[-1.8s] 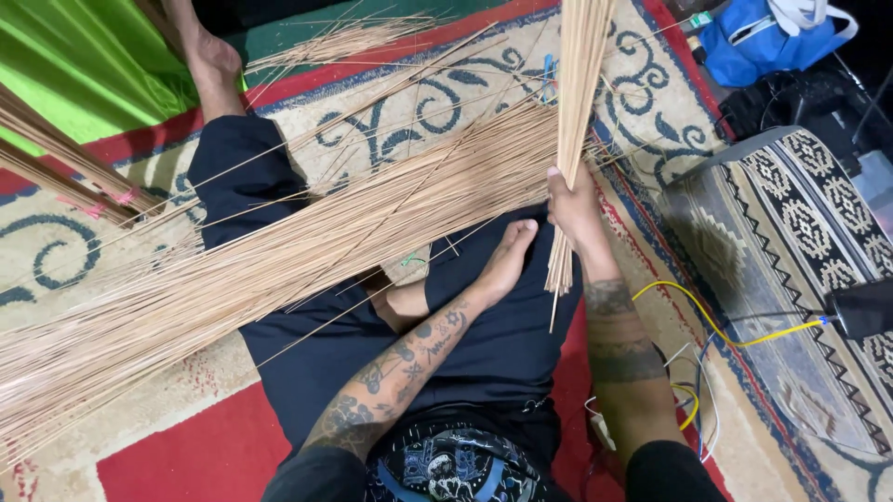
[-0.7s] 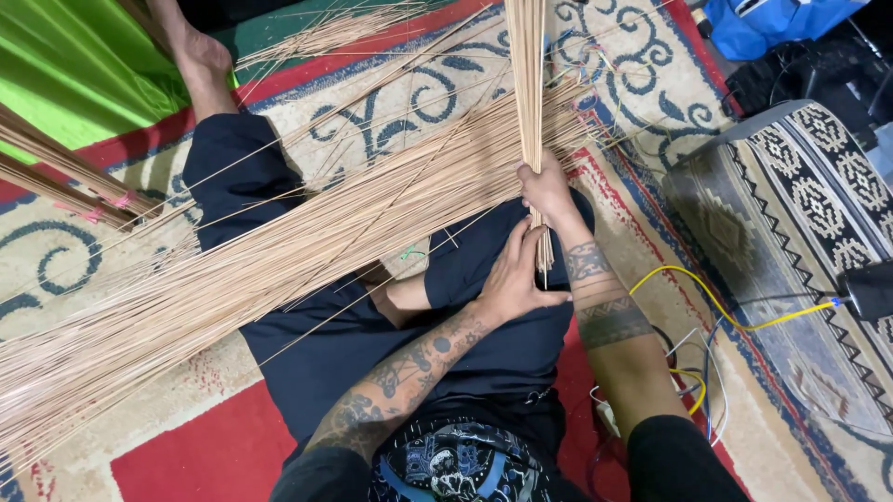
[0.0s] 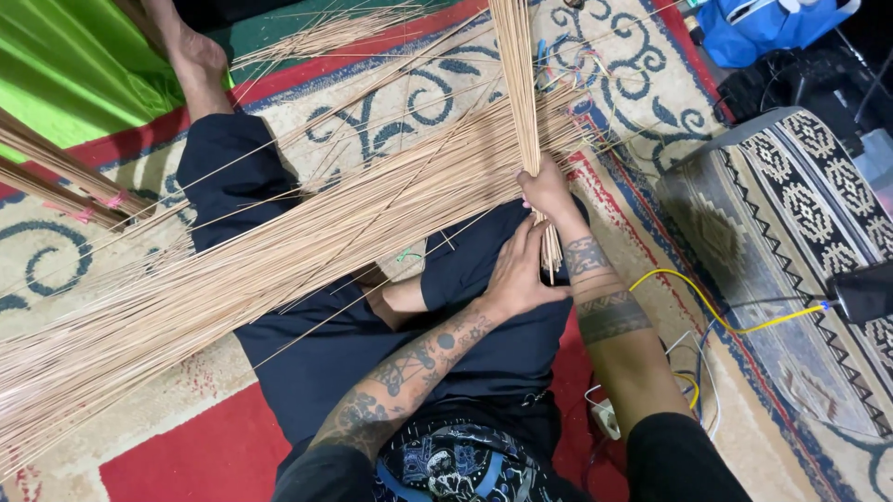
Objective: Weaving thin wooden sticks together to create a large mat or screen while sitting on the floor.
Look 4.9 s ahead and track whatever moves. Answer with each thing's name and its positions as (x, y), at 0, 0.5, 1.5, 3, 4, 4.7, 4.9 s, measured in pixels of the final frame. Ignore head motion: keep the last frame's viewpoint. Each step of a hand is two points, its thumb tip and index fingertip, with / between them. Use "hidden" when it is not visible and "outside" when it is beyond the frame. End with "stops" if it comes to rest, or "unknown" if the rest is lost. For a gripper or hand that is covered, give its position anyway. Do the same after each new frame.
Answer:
thin wooden stick: hidden hidden hidden hidden (123, 141) (569, 230) (553, 268)
left hand: (569, 292)/(548, 219) (557, 275)/(544, 220) (541, 227)/(514, 206) (483, 244)/(472, 222) (37, 392)/(14, 364) (208, 317)/(167, 310) (270, 327)/(279, 273)
right hand: (524, 170)/(528, 168) (522, 174)/(528, 167) (580, 178)/(577, 166) (615, 249)/(627, 242) (370, 288)/(361, 279) (634, 225)/(594, 220) (524, 244)/(493, 261)

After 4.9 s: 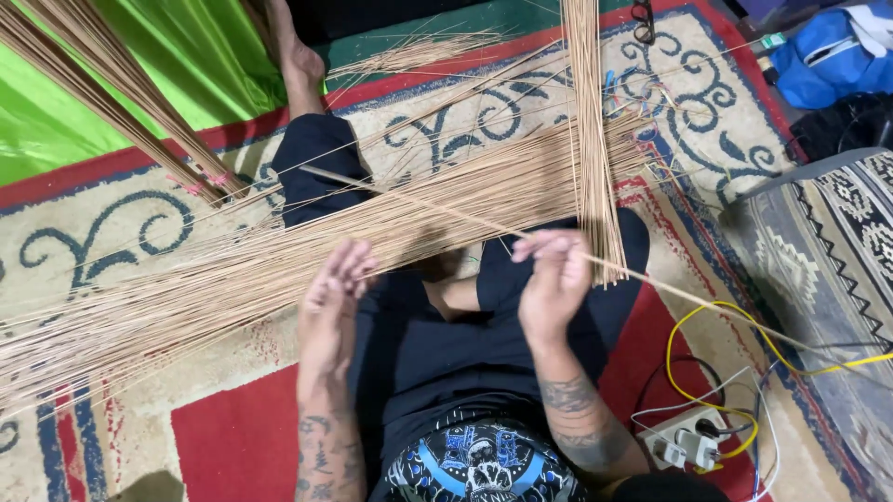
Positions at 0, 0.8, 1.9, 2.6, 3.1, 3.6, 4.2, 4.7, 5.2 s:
thin wooden stick: (593, 259) (466, 257) (300, 211) (653, 149) (597, 238) (598, 219) (654, 207) (664, 197) (498, 98)
left hand: (332, 277)/(345, 238) (349, 250)/(354, 245) (395, 254)/(396, 241) (442, 291)/(445, 296) (302, 262)/(308, 260) (299, 245)/(308, 236) (406, 254)/(410, 245) (392, 256)/(381, 239) (462, 272)/(478, 282)
right hand: (569, 232)/(537, 248) (518, 255)/(501, 251) (440, 284)/(426, 281) (470, 268)/(471, 258) (589, 231)/(567, 223) (592, 212)/(575, 201) (545, 225)/(533, 215) (593, 208)/(586, 194) (460, 268)/(449, 258)

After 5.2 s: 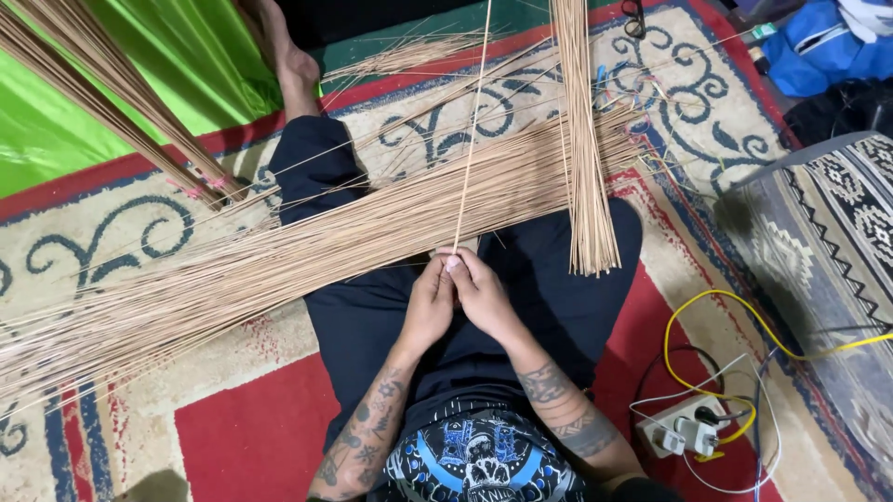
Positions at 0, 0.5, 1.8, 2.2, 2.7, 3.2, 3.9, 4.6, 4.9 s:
thin wooden stick: (479, 91) (594, 72) hidden hidden hidden hidden hidden hidden hidden
thin wooden stick: hidden hidden hidden hidden hidden (598, 230) (566, 251) (578, 259) (589, 266)
left hand: (451, 265)/(468, 274) (456, 285)/(458, 268) (324, 257)/(318, 253) (155, 291)/(165, 298) (266, 282)/(268, 282) (386, 288)/(389, 287) (359, 265)/(355, 259) (328, 256)/(324, 239) (352, 254)/(357, 235)
right hand: (450, 261)/(438, 252) (603, 210)/(606, 205) (524, 232)/(528, 222) (452, 249)/(464, 201) (415, 269)/(407, 243) (576, 214)/(536, 215) (490, 245)/(470, 250) (500, 243)/(479, 248) (484, 255)/(466, 259)

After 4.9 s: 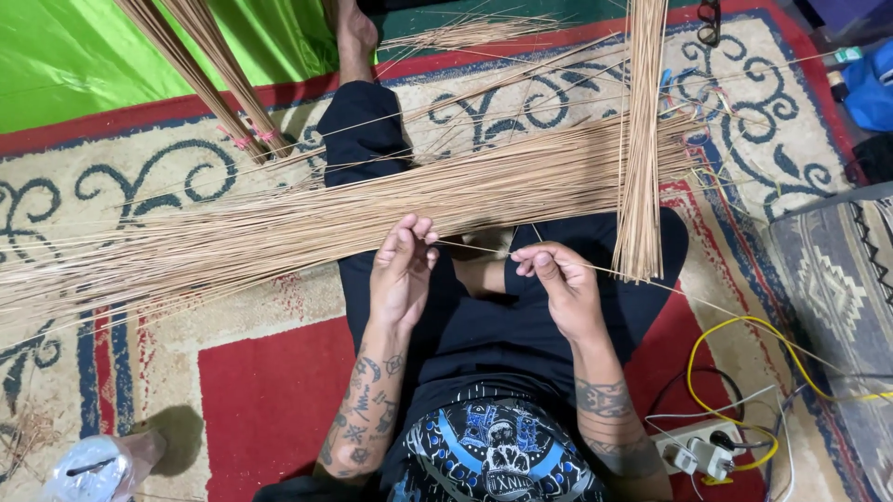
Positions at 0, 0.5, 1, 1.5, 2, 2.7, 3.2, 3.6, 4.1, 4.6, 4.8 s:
small bundle of thin wooden sticks: (643, 100) (643, 100) (650, 101) (660, 98) (662, 106) (660, 110) (658, 124) stops
thin wooden stick: (649, 282) (646, 276) (650, 302) (631, 311) (639, 324) (635, 324) (629, 294) (617, 271) (508, 246) (413, 243) (370, 237)
left hand: (403, 231)/(411, 213) (376, 228)/(380, 216) (364, 227)/(368, 213) (365, 229)/(369, 214) (379, 231)/(383, 216) (380, 235)/(384, 220) (348, 226)/(352, 212) (331, 231)/(340, 214) (290, 234)/(300, 231) (399, 234)/(401, 240) (353, 229)/(349, 228)
right hand: (538, 253)/(517, 255) (543, 253)/(522, 250) (614, 225)/(675, 195) (649, 231)/(664, 214) (631, 238)/(668, 227) (620, 238)/(683, 221) (567, 289)/(565, 244) (548, 262)/(522, 262) (594, 244)/(573, 241) (557, 252)/(540, 243) (574, 248)/(558, 240)

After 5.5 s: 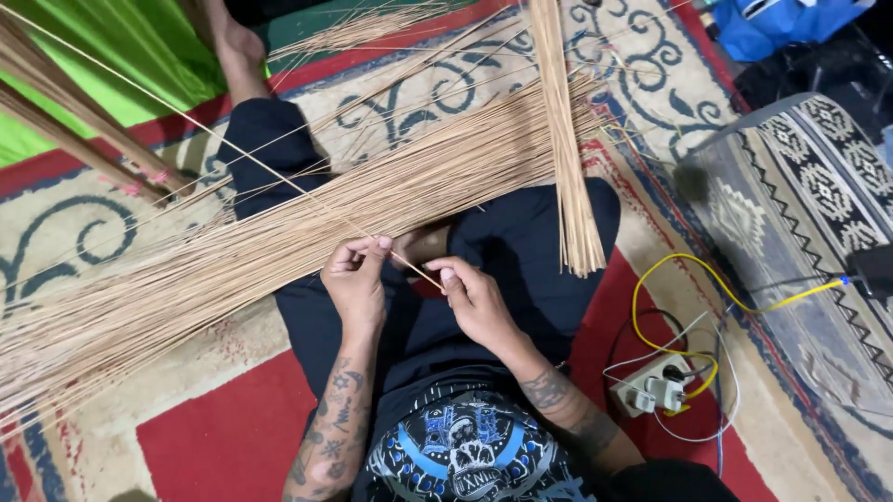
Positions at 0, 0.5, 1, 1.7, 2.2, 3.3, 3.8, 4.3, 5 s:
thin wooden stick: (223, 141) (636, 85) hidden hidden hidden hidden hidden hidden hidden
thin wooden stick: hidden hidden hidden hidden hidden (560, 233) (594, 271) (508, 282) (538, 167)
left hand: (387, 236)/(380, 238) (456, 211)/(453, 200) (374, 240)/(371, 228) (352, 229)/(350, 225) (211, 253)/(220, 250) (297, 256)/(294, 252) (296, 256)/(298, 253) (303, 265)/(313, 251) (356, 280)/(353, 268)
right hand: (447, 273)/(428, 266) (593, 229)/(593, 217) (581, 202)/(580, 194) (575, 211)/(582, 201) (557, 226)/(567, 207) (686, 226)/(645, 232) (541, 247)/(508, 248) (449, 273)/(425, 270) (429, 225)/(415, 245)

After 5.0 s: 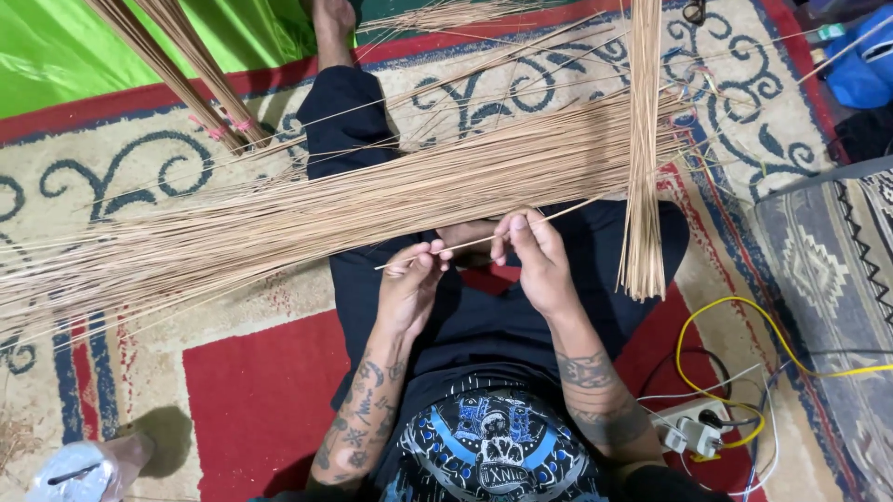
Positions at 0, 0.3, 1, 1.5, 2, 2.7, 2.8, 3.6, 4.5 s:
small bundle of thin wooden sticks: (643, 109) (643, 109) (643, 109) (643, 109) (643, 109) (643, 109) (643, 109) (661, 109) (662, 113)
thin wooden stick: (642, 177) (607, 194) (591, 196) (339, 249) (280, 269) (619, 112) (623, 116) hidden hidden
left hand: (426, 258)/(424, 246) (341, 253)/(342, 246) (345, 234)/(360, 228) (348, 237)/(355, 231) (264, 276)/(275, 241) (548, 313)/(553, 317) (549, 317)/(555, 301) (524, 305)/(525, 295) (523, 302)/(523, 293)
right hand: (518, 217)/(497, 234) (597, 181)/(558, 193) (591, 192)/(563, 190) (470, 266)/(449, 267) (470, 285)/(458, 279) (550, 253)/(552, 227) (558, 253)/(564, 229) (650, 247)/(660, 239) (656, 247)/(672, 239)

